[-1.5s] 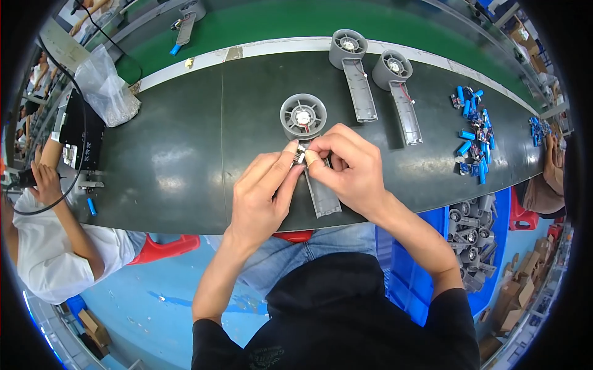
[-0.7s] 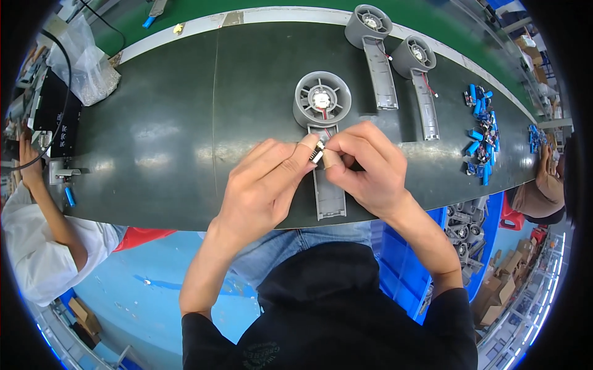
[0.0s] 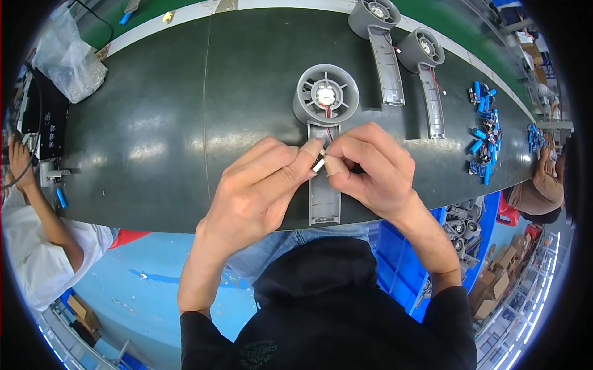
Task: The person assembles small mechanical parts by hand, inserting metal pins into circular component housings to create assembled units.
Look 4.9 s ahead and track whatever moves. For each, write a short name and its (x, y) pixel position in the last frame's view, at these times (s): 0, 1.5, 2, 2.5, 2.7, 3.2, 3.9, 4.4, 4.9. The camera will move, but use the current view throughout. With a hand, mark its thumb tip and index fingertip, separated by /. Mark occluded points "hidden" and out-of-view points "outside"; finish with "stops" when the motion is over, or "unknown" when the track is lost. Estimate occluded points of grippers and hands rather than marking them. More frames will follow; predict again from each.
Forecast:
gray fan housing with handle: (325, 122) outside outside stops
gray fan housing with handle: (382, 42) (382, 42) (368, 45) (349, 121) stops
circuit board with blue battery: (319, 161) outside outside stops
circuit board with blue battery: hidden hidden (467, 92) (468, 111) (402, 160) (363, 141) (321, 123) (332, 131) (336, 131)
left hand: (301, 172)/(319, 142) outside (372, 36)/outside (365, 127)/(385, 65) (394, 178)/(436, 128) (339, 141)/(337, 131) (319, 131)/(325, 104) (325, 142)/(340, 115) (325, 145)/(340, 115)
right hand: (324, 153)/(335, 147) (452, 144)/(453, 135) (470, 96)/(468, 87) (481, 119)/(472, 92) (424, 154)/(398, 120) (372, 129)/(363, 115) (345, 125)/(344, 125) (346, 127)/(341, 126) (347, 132)/(352, 124)

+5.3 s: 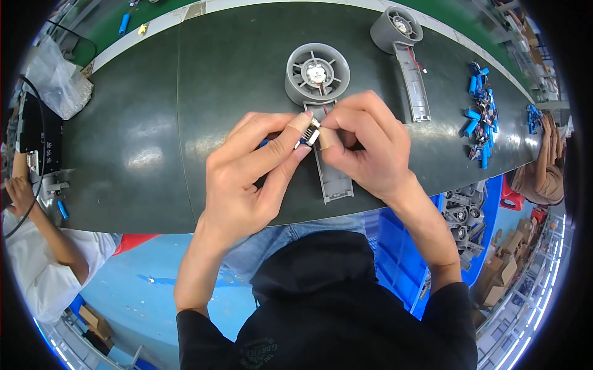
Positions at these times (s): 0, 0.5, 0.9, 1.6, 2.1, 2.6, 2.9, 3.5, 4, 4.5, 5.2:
circuit board with blue battery: (309, 134) (315, 139) (307, 133) (306, 132) (308, 136) (308, 139) (308, 139) (293, 136) (285, 138) (279, 134) (290, 132)
left hand: (296, 149)/(309, 120) (294, 151)/(312, 122) (293, 145)/(305, 116) (296, 144)/(307, 112) (297, 149)/(311, 118) (293, 152)/(313, 121) (294, 153)/(313, 123) (281, 137)/(299, 118) (287, 135)/(291, 117) (289, 132)/(294, 118) (297, 140)/(304, 110)
right hand: (323, 126)/(329, 121) (319, 132)/(331, 123) (324, 130)/(327, 124) (325, 128)/(330, 124) (330, 129)/(328, 124) (330, 127)/(330, 126) (329, 128)/(330, 126) (314, 135)/(321, 128) (308, 137)/(319, 130) (308, 135)/(321, 127) (314, 126)/(325, 116)

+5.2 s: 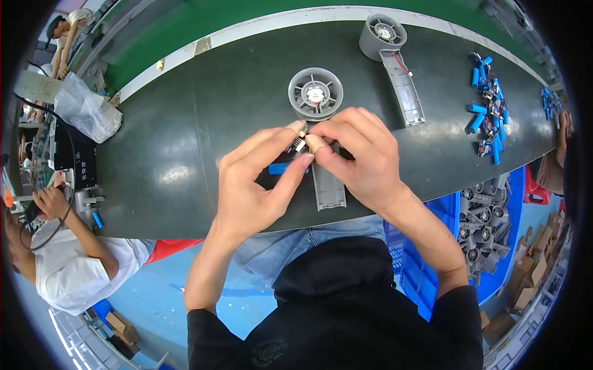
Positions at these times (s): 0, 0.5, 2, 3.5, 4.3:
gray fan housing with handle: (319, 120) (325, 127) (191, 1) stops
gray fan housing with handle: (392, 60) (392, 60) (386, 65) (337, 112) (337, 112)
circuit board with blue battery: (296, 147) (260, 152) (119, 47) stops
circuit board with blue battery: hidden hidden (480, 57) hidden (305, 130)
left hand: (298, 155)/(299, 128) (298, 153)/(297, 123) (380, 61)/(364, 13) (346, 148)/(338, 136) (327, 124)/(325, 135)
right hand: (312, 141)/(318, 132) (337, 174)/(343, 142) (486, 57)/(483, 51) (367, 138)/(360, 123) (343, 127)/(340, 114)

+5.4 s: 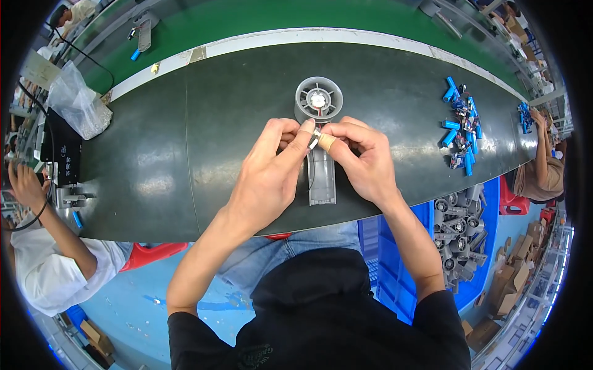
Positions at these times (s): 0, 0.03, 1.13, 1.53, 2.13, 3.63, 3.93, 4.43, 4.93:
gray fan housing with handle: (320, 125) (320, 125) (320, 125) (320, 125) (320, 125) (320, 125) (317, 138) (302, 77) outside
gray fan housing with handle: (438, 16) (438, 16) (438, 16) (438, 16) (438, 16) (438, 16) (438, 16) (438, 16) outside
circuit board with blue battery: (313, 141) (313, 141) (308, 144) (297, 149) (290, 156) (293, 170) (285, 149) (289, 75) outside
left hand: (302, 151)/(316, 125) (302, 151)/(317, 125) (307, 155)/(321, 128) (304, 157)/(322, 131) (302, 163)/(324, 139) (302, 161)/(326, 136) (298, 164)/(319, 136) (281, 119)/(278, 77) (214, 16)/(196, 3)
right hand: (327, 142)/(318, 134) (327, 142)/(318, 135) (329, 144)/(330, 136) (328, 149)/(331, 140) (327, 150)/(332, 145) (329, 153)/(333, 146) (355, 172)/(356, 160) (398, 90)/(394, 82) (400, 6)/(397, 16)

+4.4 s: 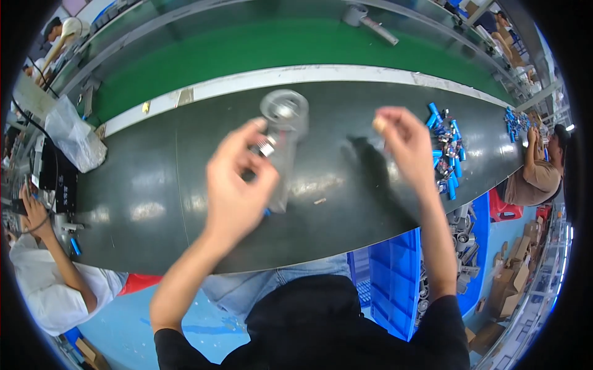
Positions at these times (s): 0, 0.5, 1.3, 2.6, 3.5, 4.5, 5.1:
gray fan housing with handle: (283, 137) (139, 103) stops
gray fan housing with handle: (367, 23) (363, 20) (276, 174) (292, 182) stops
circuit board with blue battery: (266, 150) (132, 92) stops
circuit board with blue battery: hidden hidden hidden (286, 188) (261, 197) (283, 195) (285, 201)
left hand: (268, 163)/(265, 121) (203, 48)/(187, 34) (283, 163)/(260, 122) (299, 194)/(306, 163) (277, 196)/(276, 191) (275, 208)/(281, 185) (275, 211)/(285, 190)
right hand: (384, 125)/(380, 116) (388, 30)/(386, 40) (408, 141)/(397, 136) (336, 177)/(321, 165) (293, 195)/(287, 188) (295, 195)/(297, 190) (298, 194)/(300, 194)

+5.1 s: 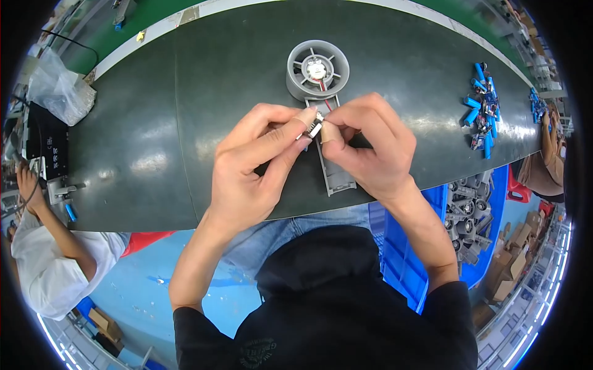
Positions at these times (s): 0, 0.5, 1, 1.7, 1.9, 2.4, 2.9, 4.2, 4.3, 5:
gray fan housing with handle: (322, 99) (322, 99) (322, 99) (322, 99) (322, 99) (322, 99) (322, 99) (320, 106) (313, 99) outside
circuit board with blue battery: (313, 128) (314, 128) (312, 130) (305, 128) (307, 128) (310, 126) (311, 129) (304, 131) (288, 132) outside
left hand: (300, 140)/(315, 112) (299, 138)/(317, 112) (297, 139)/(317, 114) (299, 142)/(308, 110) (297, 142)/(314, 111) (299, 138)/(313, 110) (297, 141)/(318, 113) (308, 145)/(307, 98) (313, 142)/(297, 86) outside
right hand: (328, 121)/(333, 119) (330, 120)/(332, 118) (331, 124)/(334, 120) (327, 126)/(332, 122) (329, 124)/(332, 123) (327, 124)/(332, 121) (332, 125)/(331, 122) (337, 156)/(341, 115) (334, 156)/(335, 112) (362, 128)/(362, 106)

